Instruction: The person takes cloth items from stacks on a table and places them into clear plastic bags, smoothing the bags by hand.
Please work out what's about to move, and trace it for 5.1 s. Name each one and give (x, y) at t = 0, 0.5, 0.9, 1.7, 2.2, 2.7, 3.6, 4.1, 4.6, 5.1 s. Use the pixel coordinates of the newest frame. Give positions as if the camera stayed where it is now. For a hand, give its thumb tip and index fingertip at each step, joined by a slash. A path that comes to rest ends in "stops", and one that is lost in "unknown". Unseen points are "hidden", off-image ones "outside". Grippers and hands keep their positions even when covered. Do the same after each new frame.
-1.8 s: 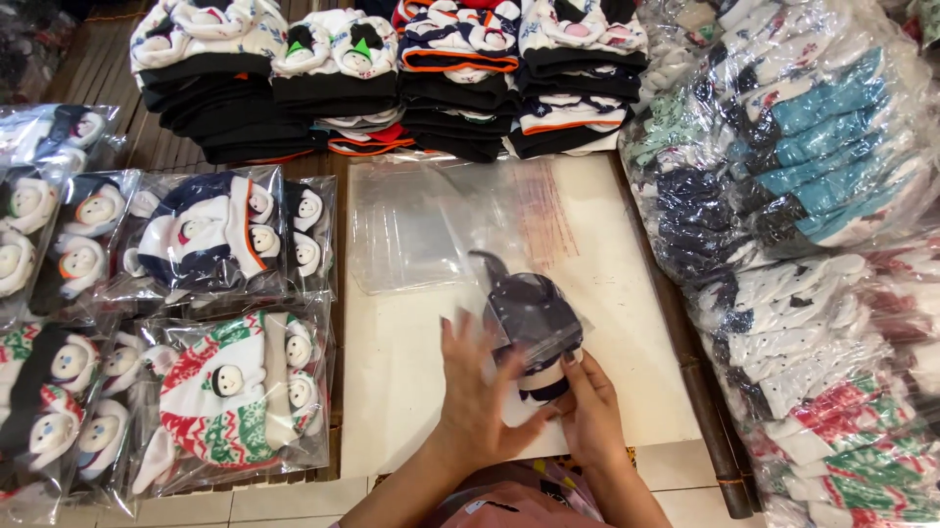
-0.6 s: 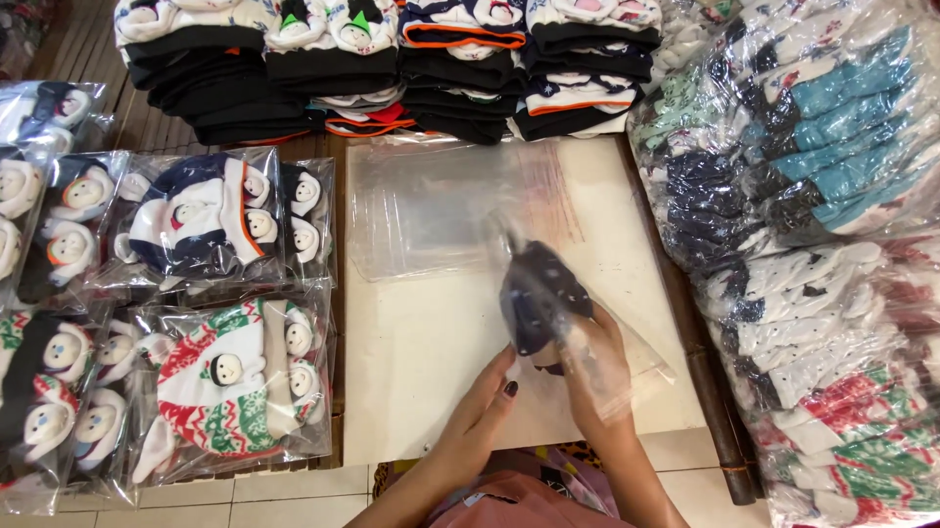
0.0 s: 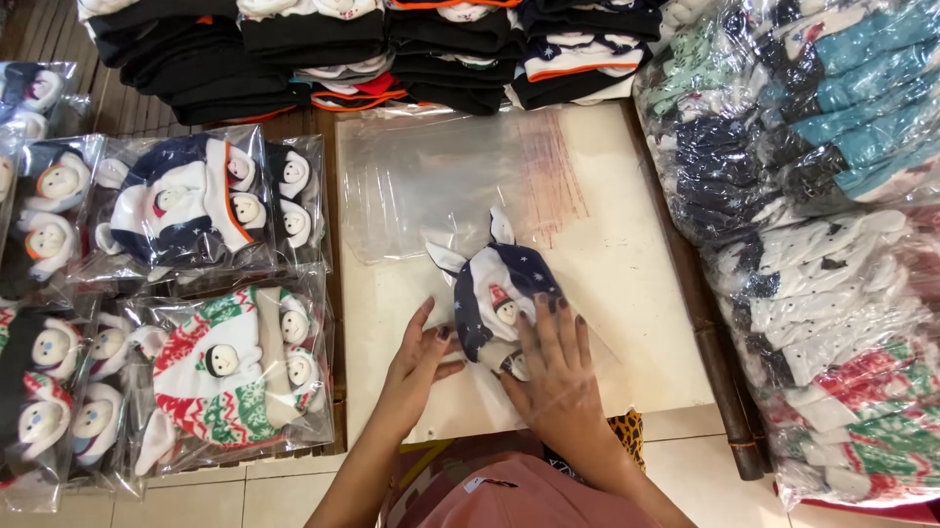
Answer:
navy and white baby hat with booties tucked in: (504, 301) (495, 305) (491, 312) (495, 318) (493, 317) (491, 300) (486, 278) (484, 269) stops
clear plastic bag: (517, 311) (507, 323) (497, 325) (499, 327) (493, 327) (492, 311) (489, 295) stops
left hand: (443, 337)/(434, 301) (441, 321)/(443, 287) (450, 335)/(430, 277) (465, 358)/(456, 299) (495, 414)/(481, 341) (478, 406)/(493, 359) (481, 404)/(498, 358) (486, 404)/(496, 359) (494, 287)/(486, 231) (492, 293)/(480, 238)
right hand: (499, 376)/(523, 313) (477, 378)/(475, 336) (485, 397)/(471, 336) (494, 408)/(496, 350) (503, 451)/(495, 412) (490, 430)/(503, 408) (476, 398)/(473, 344) (477, 396)/(473, 330) (502, 283)/(516, 217) (485, 277)/(505, 229)

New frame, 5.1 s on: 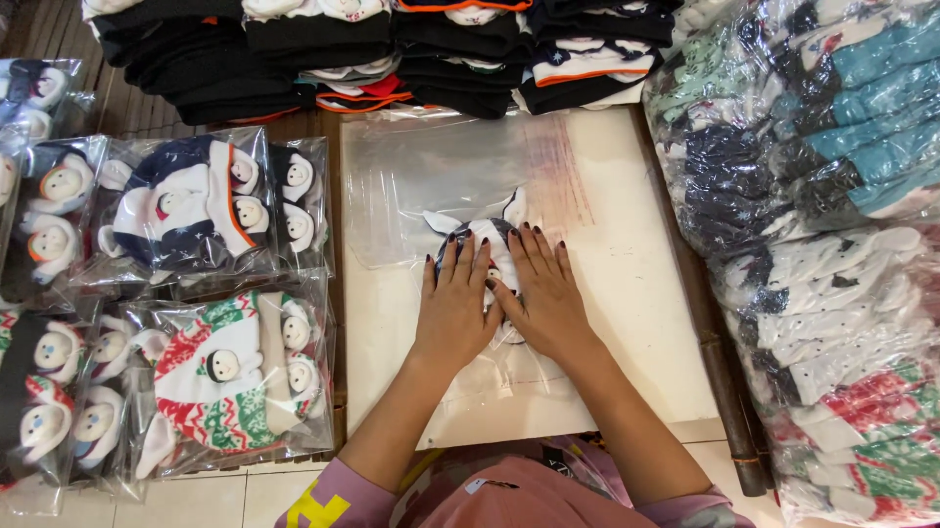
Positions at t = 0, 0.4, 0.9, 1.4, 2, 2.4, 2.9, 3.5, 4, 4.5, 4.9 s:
navy and white baby hat with booties tucked in: (491, 273) (491, 273) (491, 273) (491, 273) (493, 277) (494, 278) (507, 286) (508, 288) (520, 278) (516, 260) (513, 242)
clear plastic bag: (492, 296) (492, 296) (492, 296) (492, 296) (495, 303) (496, 304) (508, 313) (512, 315) (522, 305) (519, 284) (514, 251)
left hand: (497, 299)/(486, 244) (501, 298)/(487, 243) (494, 287)/(481, 245) (496, 287)/(482, 242) (422, 354)/(425, 354) (417, 347)/(425, 346) (425, 347)/(431, 349) (440, 358)/(440, 342) (428, 325)/(431, 306) (423, 285)/(430, 270) (429, 303)/(437, 295)
right hand: (491, 284)/(511, 234) (502, 276)/(518, 230) (501, 269)/(501, 228) (501, 271)/(501, 231) (575, 328)/(569, 330) (576, 321)/(572, 321) (594, 335)/(590, 334) (601, 337)/(595, 336) (639, 313)/(628, 308) (632, 282)/(619, 277) (626, 295)/(620, 288)

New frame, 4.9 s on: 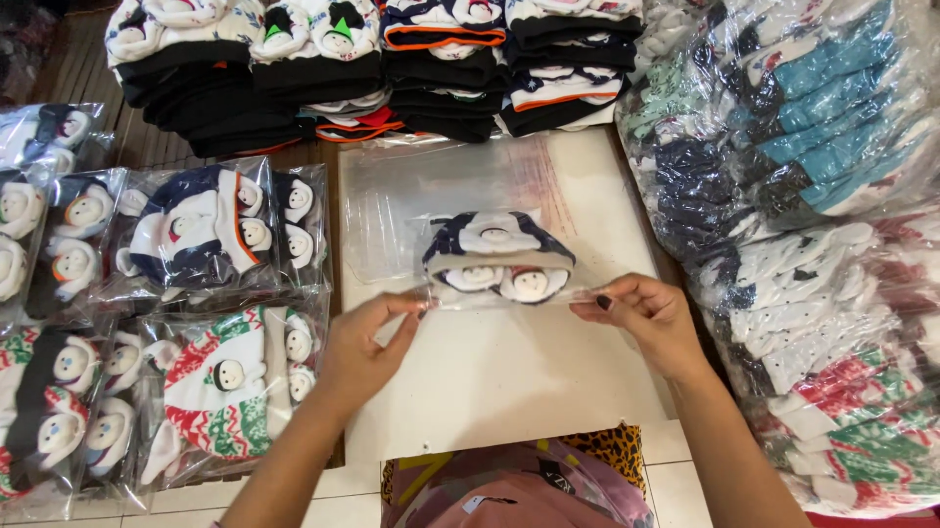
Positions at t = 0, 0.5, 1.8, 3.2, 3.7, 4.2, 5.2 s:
navy and white baby hat with booties tucked in: (498, 255) (505, 298) (508, 287) (512, 312) stops
clear plastic bag: (499, 264) (508, 308) (509, 298) (516, 320) stops
left hand: (419, 315)/(425, 306) (436, 377)/(427, 338) (438, 355)/(438, 351) (446, 398)/(447, 398) (504, 336)/(497, 286) (512, 330)/(496, 282) (511, 328)/(496, 285)
right hand: (610, 303)/(604, 296) (600, 340)/(596, 344) (588, 356)/(587, 351) (605, 382)/(608, 381) (526, 329)/(535, 277) (518, 326)/(525, 280) (518, 325)/(523, 281)

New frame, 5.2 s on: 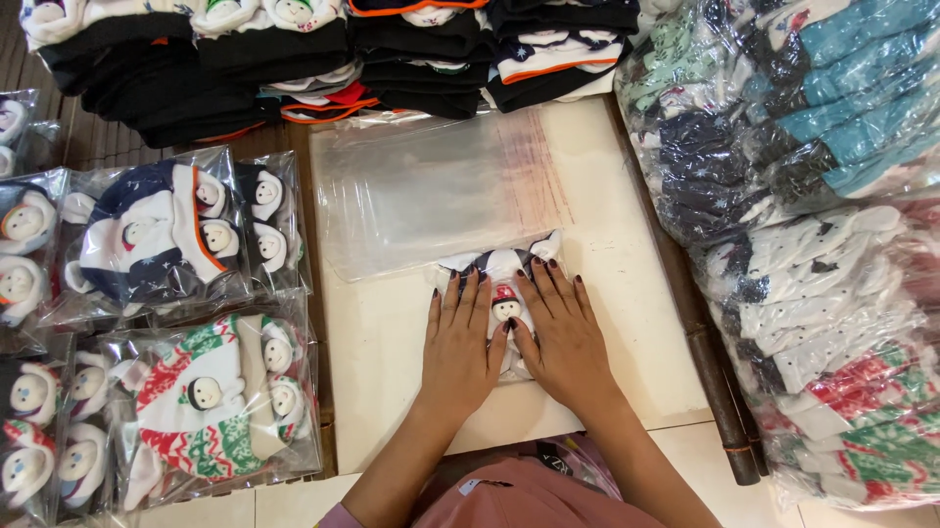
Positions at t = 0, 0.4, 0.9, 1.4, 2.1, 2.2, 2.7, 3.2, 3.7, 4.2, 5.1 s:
navy and white baby hat with booties tucked in: (505, 305) (505, 305) (508, 319) (480, 321) (158, 396) (166, 380) (174, 386) stops
clear plastic bag: (505, 309) (505, 309) (509, 324) (480, 324) (164, 396) (172, 379) (179, 386) stops
clear plastic bag: hidden hidden hidden hidden hidden hidden (432, 204) (437, 201) (457, 303) (501, 379) (515, 322)
left hand: (507, 326)/(488, 279) (410, 368)/(411, 342) (443, 360)/(450, 337) (437, 376)/(423, 327) (209, 492)/(130, 491) (209, 478)/(137, 460) (279, 495)/outside (430, 442)/(385, 407) (402, 352)/(390, 309) (433, 293)/(437, 263) (443, 236)/(423, 205)
right hand: (514, 322)/(517, 274) (499, 386)/(500, 308) (498, 398)/(489, 348) (571, 369)/(568, 335) (552, 364)/(548, 345) (554, 365)/(550, 347) (538, 289)/(528, 263) (503, 229)/(501, 213) (493, 302)/(499, 305) (515, 334)/(526, 291) (555, 219)/(550, 193)

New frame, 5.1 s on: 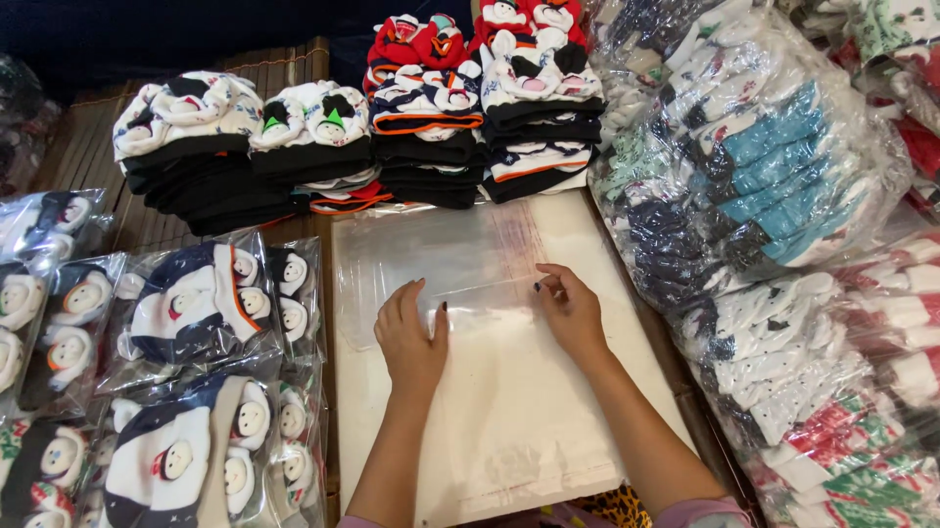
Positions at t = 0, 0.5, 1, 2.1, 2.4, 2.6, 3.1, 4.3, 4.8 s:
white patterned baby hat with black brim: (540, 87) (540, 87) (540, 87) (540, 87) (540, 87) (540, 87) (534, 85) (474, 316) (477, 311)
white baby bootie with snowman face: (573, 72) (573, 72) (573, 72) (573, 72) (573, 72) (573, 72) (571, 71) (503, 295) (506, 300)
white baby bootie with snowman face: (529, 75) (529, 75) (529, 75) (529, 75) (529, 75) (529, 75) (523, 79) (462, 317) (463, 315)
left hand: (442, 308)/(426, 281) (470, 333)/(467, 307) (469, 333)/(466, 307) (469, 332)/(466, 305) (469, 331)/(466, 305) (469, 333)/(465, 307) (467, 329)/(460, 303) (439, 322)/(443, 300) (479, 353)/(475, 316)
right hand: (542, 293)/(537, 270) (542, 291)/(544, 267) (534, 304)/(526, 298) (537, 305)/(528, 296) (536, 300)/(527, 288) (532, 247)/(535, 220) (526, 127)/(519, 82) (482, 345)/(477, 314) (504, 332)/(493, 313)

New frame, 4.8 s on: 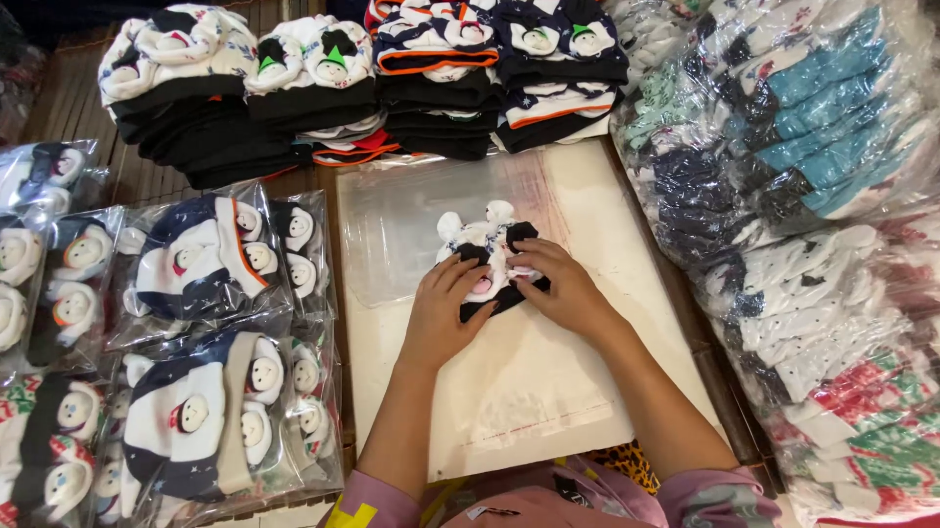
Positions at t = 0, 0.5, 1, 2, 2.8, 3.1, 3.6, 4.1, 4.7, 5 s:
white baby bootie with snowman face: (523, 252) (596, 228) (498, 283) (524, 289) stops
white baby bootie with snowman face: (477, 268) (461, 261) (458, 253) (475, 271) (475, 264) (567, 225) (486, 289) (486, 305) (482, 312) (482, 312)
left hand: (495, 307)/(490, 269) (468, 277)/(460, 258) (464, 273)/(455, 261) (484, 301)/(481, 275) (477, 308)/(445, 244) (484, 298)/(468, 270) (464, 280)/(459, 270) (478, 288)/(474, 277) (482, 295)/(479, 271) (477, 284)/(475, 262)
right hand: (521, 285)/(508, 266) (613, 225)/(620, 226) (484, 306)/(487, 305) (551, 296)/(562, 268) (473, 301)/(470, 284) (586, 235)/(598, 221) (481, 316)/(475, 290) (471, 329)/(473, 300) (560, 280)/(553, 263) (591, 263)/(577, 232)

